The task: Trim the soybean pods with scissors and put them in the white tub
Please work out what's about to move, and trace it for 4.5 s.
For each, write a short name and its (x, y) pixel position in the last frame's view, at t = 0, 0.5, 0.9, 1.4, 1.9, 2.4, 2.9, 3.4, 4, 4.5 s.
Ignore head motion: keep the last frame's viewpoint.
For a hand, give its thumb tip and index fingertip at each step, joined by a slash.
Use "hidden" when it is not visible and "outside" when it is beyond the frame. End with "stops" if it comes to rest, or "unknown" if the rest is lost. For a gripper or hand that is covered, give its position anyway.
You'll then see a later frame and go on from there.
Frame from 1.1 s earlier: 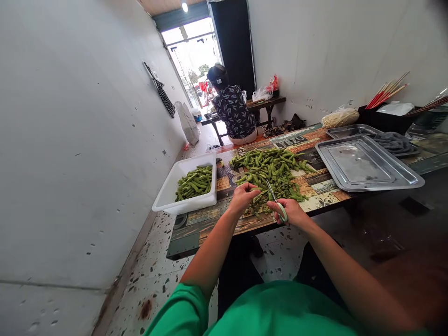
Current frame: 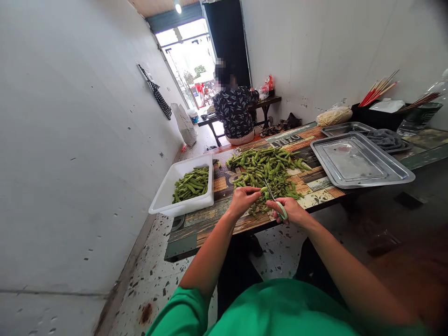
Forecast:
green soybean pod: hidden hidden (247, 195) (257, 188) (261, 192) hidden hidden hidden hidden hidden
green soybean pod: hidden hidden hidden hidden hidden hidden (245, 179) (257, 186) (258, 185) (263, 188)
left hand: (262, 193)/(263, 191) (249, 185)/(247, 181) (247, 198)/(243, 198) (259, 189)/(256, 190) (263, 190)/(259, 194) (217, 173)/(218, 167) (243, 186)/(245, 183) (257, 188)/(255, 188) (257, 182)/(251, 183) (261, 184)/(252, 187)

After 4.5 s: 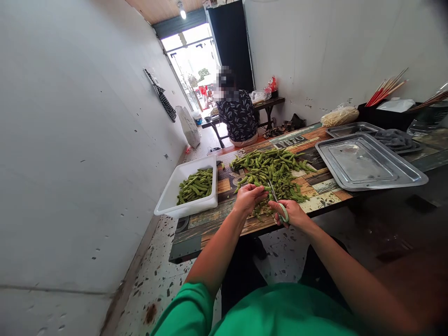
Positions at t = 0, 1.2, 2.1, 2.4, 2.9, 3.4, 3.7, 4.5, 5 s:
green soybean pod: hidden (245, 185) (264, 192) (264, 196) (263, 190) hidden hidden hidden hidden
left hand: (265, 186)/(256, 189) (243, 188)/(243, 187) (263, 195)/(263, 194) (263, 193)/(259, 190) (263, 187)/(255, 187) (236, 179)/(233, 177) (229, 172)/(231, 167) (259, 194)/(260, 192) (261, 198)/(261, 196)

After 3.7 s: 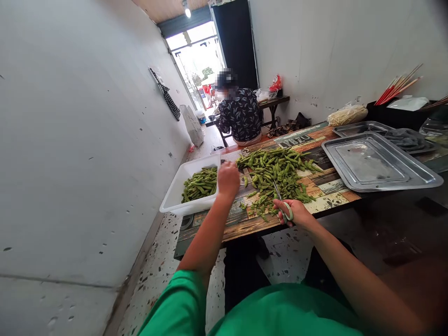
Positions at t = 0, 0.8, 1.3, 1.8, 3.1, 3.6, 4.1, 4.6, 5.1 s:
left hand: (234, 171)/(235, 165) (264, 194)/(265, 191) (266, 197)/(266, 195) (265, 187)/(258, 185) (220, 177)/(218, 166) (263, 189)/(263, 190) (270, 192)/(267, 195) (266, 180)/(262, 186) (269, 187)/(265, 190)

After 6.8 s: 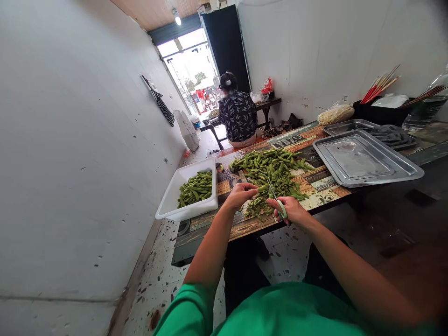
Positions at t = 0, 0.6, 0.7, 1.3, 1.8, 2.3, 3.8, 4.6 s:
left hand: (261, 191)/(260, 191) (257, 180)/(258, 183) (257, 179)/(259, 183) (264, 192)/(260, 202) (230, 178)/(229, 174) (254, 191)/(252, 192) (254, 180)/(246, 185) (215, 173)/(212, 172)

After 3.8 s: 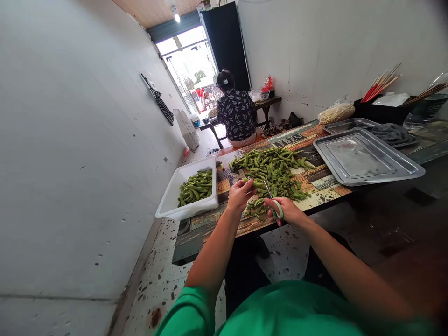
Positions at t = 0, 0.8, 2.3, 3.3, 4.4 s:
scissors with pale green handles: (272, 200) (273, 199) (277, 194) (267, 185) (268, 190)
left hand: (254, 179)/(247, 184) (215, 172)/(212, 171) (253, 180)/(258, 175) (261, 177)/(260, 179) (250, 170)/(251, 172)
right hand: (261, 200)/(267, 208) (262, 198)/(268, 206) (267, 193)/(271, 201) (260, 180)/(261, 192) (260, 187)/(263, 196)

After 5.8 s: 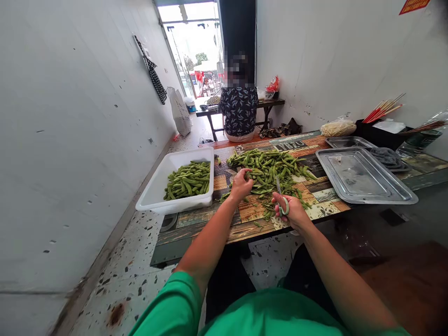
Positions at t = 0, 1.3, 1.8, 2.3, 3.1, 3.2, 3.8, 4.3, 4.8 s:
green soybean pod: hidden (258, 183) (264, 182) (252, 175) hidden hidden hidden hidden hidden
green soybean pod: hidden hidden hidden hidden (250, 180) (256, 180) (267, 189) (263, 183) (268, 188)
right hand: (271, 193)/(273, 202) (264, 198)/(272, 206) (265, 194)/(266, 204) (269, 195)/(272, 205) (270, 202)/(273, 210) (268, 203)/(272, 211) (268, 200)/(273, 208) (264, 198)/(267, 206) (268, 196)/(272, 206)

